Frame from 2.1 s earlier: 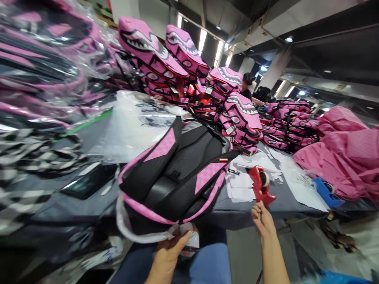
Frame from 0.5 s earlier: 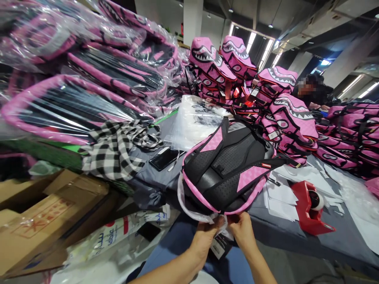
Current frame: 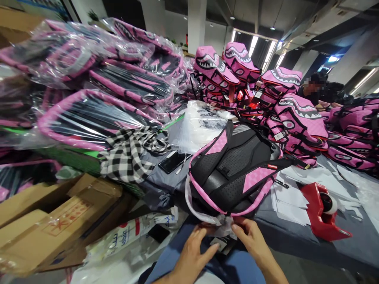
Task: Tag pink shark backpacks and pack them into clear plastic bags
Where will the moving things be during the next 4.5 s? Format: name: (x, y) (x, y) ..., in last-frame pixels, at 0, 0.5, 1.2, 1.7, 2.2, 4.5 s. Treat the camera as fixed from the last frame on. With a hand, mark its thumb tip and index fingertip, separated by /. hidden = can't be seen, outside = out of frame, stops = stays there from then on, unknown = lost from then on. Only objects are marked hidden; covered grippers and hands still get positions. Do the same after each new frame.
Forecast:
pink and black shark backpack: (234, 172) (234, 173) (236, 171) (239, 170) (242, 169) (236, 161)
left hand: (215, 242)/(216, 231) (204, 229)/(215, 226) (209, 222)/(209, 224) unknown
right hand: (232, 224)/(227, 224) (224, 228)/(221, 228) (219, 225)/(215, 217) unknown

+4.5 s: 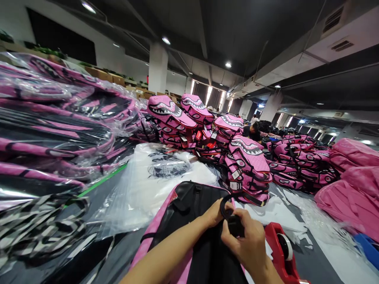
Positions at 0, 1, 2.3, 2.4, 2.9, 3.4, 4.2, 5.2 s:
pink and black shark backpack: (189, 233) (202, 223) (193, 248) (192, 247) (195, 231) (194, 239) (196, 252) (194, 248)
left hand: (234, 212)/(235, 212) (201, 224)/(193, 234) (210, 221)/(204, 201) (211, 229)/(205, 209) (200, 219)/(203, 202) (205, 210)/(204, 198) outside outside/(207, 280)
right hand: (231, 214)/(234, 211) (212, 195)/(215, 187) (205, 200)/(210, 198) (205, 200)/(210, 197) (217, 193)/(219, 191) (211, 221)/(209, 208) (200, 239)/(196, 230) (209, 229)/(204, 218)

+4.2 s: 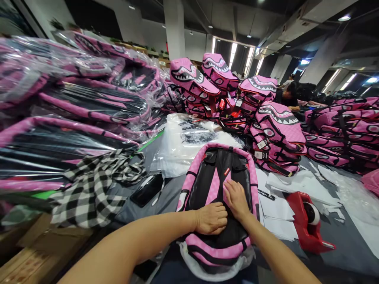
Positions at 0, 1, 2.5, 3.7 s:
pink and black shark backpack: (220, 201) (219, 199) (216, 176) (218, 200)
clear plastic bag: hidden hidden (184, 151) (219, 180)
left hand: (223, 226)/(223, 225) (218, 236)/(229, 221) (228, 179)/(227, 167) (180, 192)/(182, 185)
right hand: (224, 193)/(220, 186) (231, 187)/(227, 178) (202, 133)/(204, 136) (197, 167)/(201, 174)

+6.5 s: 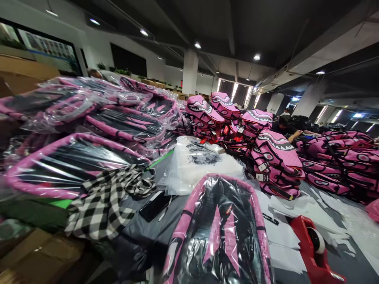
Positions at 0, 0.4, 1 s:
pink and black shark backpack: hidden (231, 224) (232, 191)
clear plastic bag: hidden (231, 231) (223, 205)

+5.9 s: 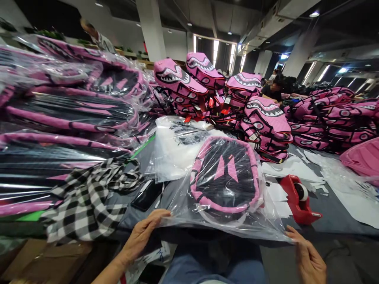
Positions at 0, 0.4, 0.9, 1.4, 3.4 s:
left hand: (161, 215)/(168, 218) (184, 198)/(182, 191) (220, 218)/(218, 213) (217, 219)/(218, 211) (220, 202)/(218, 206)
right hand: (298, 240)/(289, 239) (282, 213)/(278, 215) stops

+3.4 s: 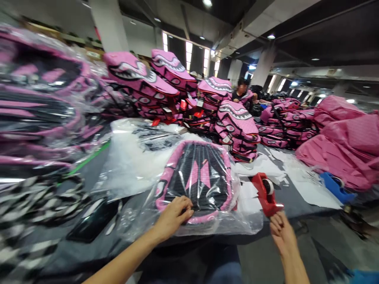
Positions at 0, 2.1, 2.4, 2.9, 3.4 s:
left hand: (191, 209)/(189, 214) (169, 203)/(165, 210) stops

